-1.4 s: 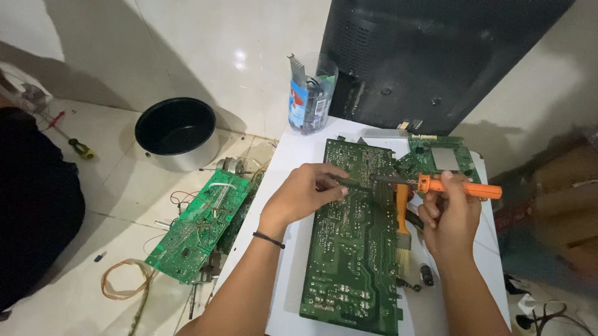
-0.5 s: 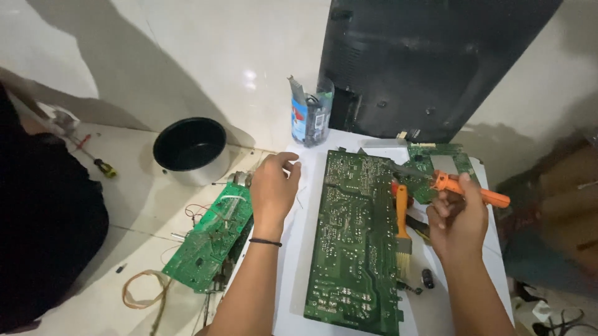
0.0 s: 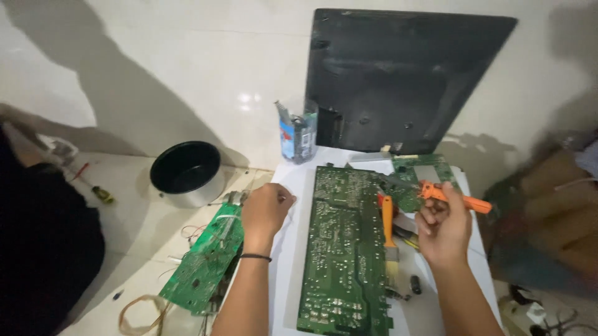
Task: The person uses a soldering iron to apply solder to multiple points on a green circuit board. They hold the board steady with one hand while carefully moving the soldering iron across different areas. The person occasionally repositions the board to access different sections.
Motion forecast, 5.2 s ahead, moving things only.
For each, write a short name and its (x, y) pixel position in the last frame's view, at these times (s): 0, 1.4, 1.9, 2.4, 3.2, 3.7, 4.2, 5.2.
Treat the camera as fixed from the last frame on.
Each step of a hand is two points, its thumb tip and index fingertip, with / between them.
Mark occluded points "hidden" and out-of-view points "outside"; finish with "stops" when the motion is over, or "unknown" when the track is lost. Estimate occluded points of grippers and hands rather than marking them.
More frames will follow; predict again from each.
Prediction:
orange soldering iron: (436, 192) (468, 183) (431, 184) (419, 181) (444, 253) (437, 274) (440, 200) (401, 202)
long dark green circuit board: (344, 247) (341, 245) (335, 244) (339, 234) (336, 251) (335, 254) (344, 261) (344, 258)
black multi-pin chip: (416, 284) (416, 284) (416, 284) (416, 284) (416, 284) (401, 253) (383, 216) (342, 210)
small black and silver component: (406, 297) (406, 297) (406, 297) (406, 297) (406, 297) (408, 263) (409, 220) (381, 214)
left hand: (290, 201)/(288, 200) (309, 207)/(306, 193) (310, 200)/(302, 190) (306, 189)/(304, 172) (313, 201)/(311, 189) (308, 204)/(309, 183) (324, 201)/(314, 183) (360, 211)/(356, 221)
right hand: (447, 182)/(439, 194) (446, 181)/(453, 175) (409, 196)/(418, 191) (386, 199)/(403, 190) (428, 296)/(426, 274) (423, 304)/(423, 293) (409, 231)/(421, 214) (378, 225)/(388, 219)

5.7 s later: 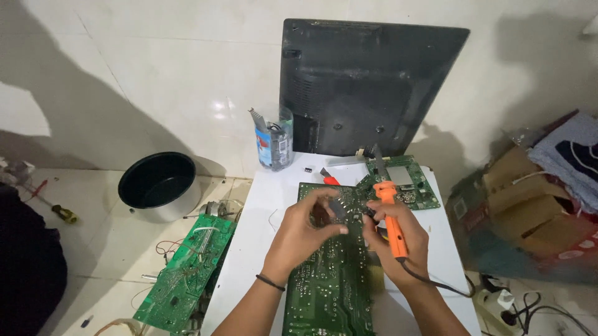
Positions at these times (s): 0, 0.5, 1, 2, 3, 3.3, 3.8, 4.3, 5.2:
orange soldering iron: (388, 203) (385, 202) (384, 204) (392, 232) (387, 231) (388, 231) (386, 231) (384, 231) (375, 234)
black multi-pin chip: (335, 208) (338, 210) (340, 215) (321, 195) (319, 197) (319, 198) (318, 197) (317, 199) (314, 201)
small black and silver component: (368, 213) (365, 213) (359, 223) (326, 196) stops
left hand: (346, 232)/(340, 194) (341, 217)/(342, 207) (346, 222)/(347, 214) (320, 201)/(323, 193) (320, 201)/(321, 199) (319, 201)/(321, 199) (318, 200)/(321, 201) (319, 199)/(322, 200) (315, 197)/(319, 200)
right hand: (367, 223)/(376, 220) (365, 223)/(375, 221) (369, 218)/(377, 223) (406, 230)/(404, 243) (400, 228)/(402, 245) (399, 228)/(398, 240) (399, 228)/(398, 241) (398, 229)/(399, 242) (383, 237)/(382, 245)

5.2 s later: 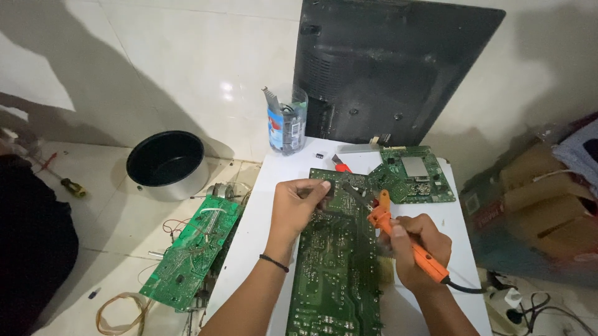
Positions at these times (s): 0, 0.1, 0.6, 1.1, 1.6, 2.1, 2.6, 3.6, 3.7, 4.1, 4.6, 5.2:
orange soldering iron: (390, 225) (389, 225) (385, 224) (384, 224) (383, 224) (380, 226) (375, 226) (364, 222) (363, 222) (363, 223) (370, 222) (400, 196)
black multi-pin chip: (327, 188) (327, 188) (325, 187) (324, 187) (325, 188) (324, 188) (323, 187) (318, 181) (317, 181) (316, 179) (313, 178) (345, 194)
left hand: (328, 183)/(333, 187) (329, 183)/(332, 187) (326, 181)/(331, 186) (325, 180)/(330, 186) (326, 181)/(331, 189) (325, 181)/(330, 187) (324, 181)/(329, 187) (317, 176)/(321, 182) (316, 176)/(319, 184) (314, 175)/(318, 183) (311, 173)/(314, 176) (350, 200)/(354, 189)
right hand: (398, 228)/(397, 236) (398, 228)/(395, 234) (393, 228)/(390, 234) (394, 229)/(392, 233) (391, 229)/(388, 231) (387, 230)/(389, 240) (378, 233)/(377, 230) (359, 237)/(361, 232) (358, 238)/(360, 231) (358, 238)/(360, 232) (364, 241)/(365, 228) (375, 214)/(381, 201)

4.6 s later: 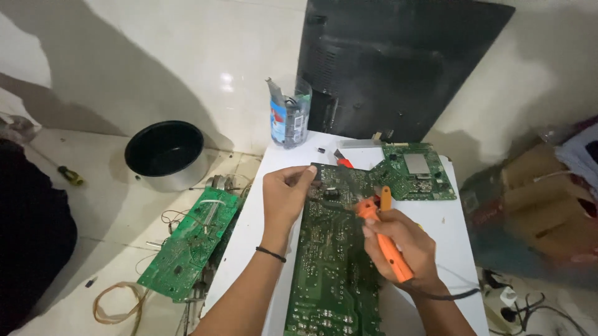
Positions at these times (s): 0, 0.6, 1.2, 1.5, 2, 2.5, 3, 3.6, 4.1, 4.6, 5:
orange soldering iron: (372, 217) (403, 192) (396, 195) (409, 191) (430, 188) (425, 184) (417, 189) (419, 192) (424, 192) (426, 191) (432, 192)
black multi-pin chip: (315, 173) (348, 189) (357, 196) (344, 211) (340, 213) (335, 216) (335, 216) (335, 216) (335, 216) (330, 207) (328, 207)
small black and silver component: (332, 192) (332, 192) (332, 192) (332, 192) (332, 192) (331, 189) (329, 192) (305, 190) (284, 189) stops
left hand: (314, 168)/(316, 171) (354, 195)/(357, 185) (352, 202)/(355, 195) (340, 217)/(351, 207) (335, 211)/(348, 209) (324, 189)/(323, 179) (328, 199)/(325, 189) (303, 186)/(296, 174) (336, 219)/(335, 208) stops
right hand: (366, 236)/(367, 224) (378, 210)/(385, 197) (373, 212)/(376, 200) (411, 207)/(402, 192) (441, 190)/(436, 179) (428, 190)/(430, 180) (419, 194)/(422, 186) (436, 187)/(424, 187) (440, 192)/(431, 190) (441, 193)/(433, 190) (447, 189)/(438, 193)

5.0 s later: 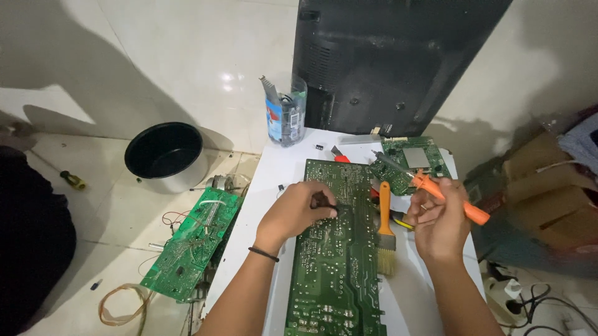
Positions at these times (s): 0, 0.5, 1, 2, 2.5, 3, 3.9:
orange soldering iron: (431, 186) (422, 191) (415, 193) (420, 191) (420, 191) (424, 189) (432, 187)
black multi-pin chip: (326, 204) (315, 182) (317, 187) (327, 196) (327, 197) (325, 196) (332, 189)
left hand: (334, 212)/(335, 204) (318, 186)/(319, 177) (321, 189)/(324, 180) (329, 197)/(329, 188) (329, 192)/(331, 185) (328, 200)/(327, 192) (335, 182)/(336, 181)
right hand: (446, 183)/(437, 187) (437, 182)/(426, 186) (428, 181)/(417, 191) (435, 181)/(426, 188) (434, 182)/(426, 189) (441, 180)/(430, 189) (446, 182)/(442, 189)

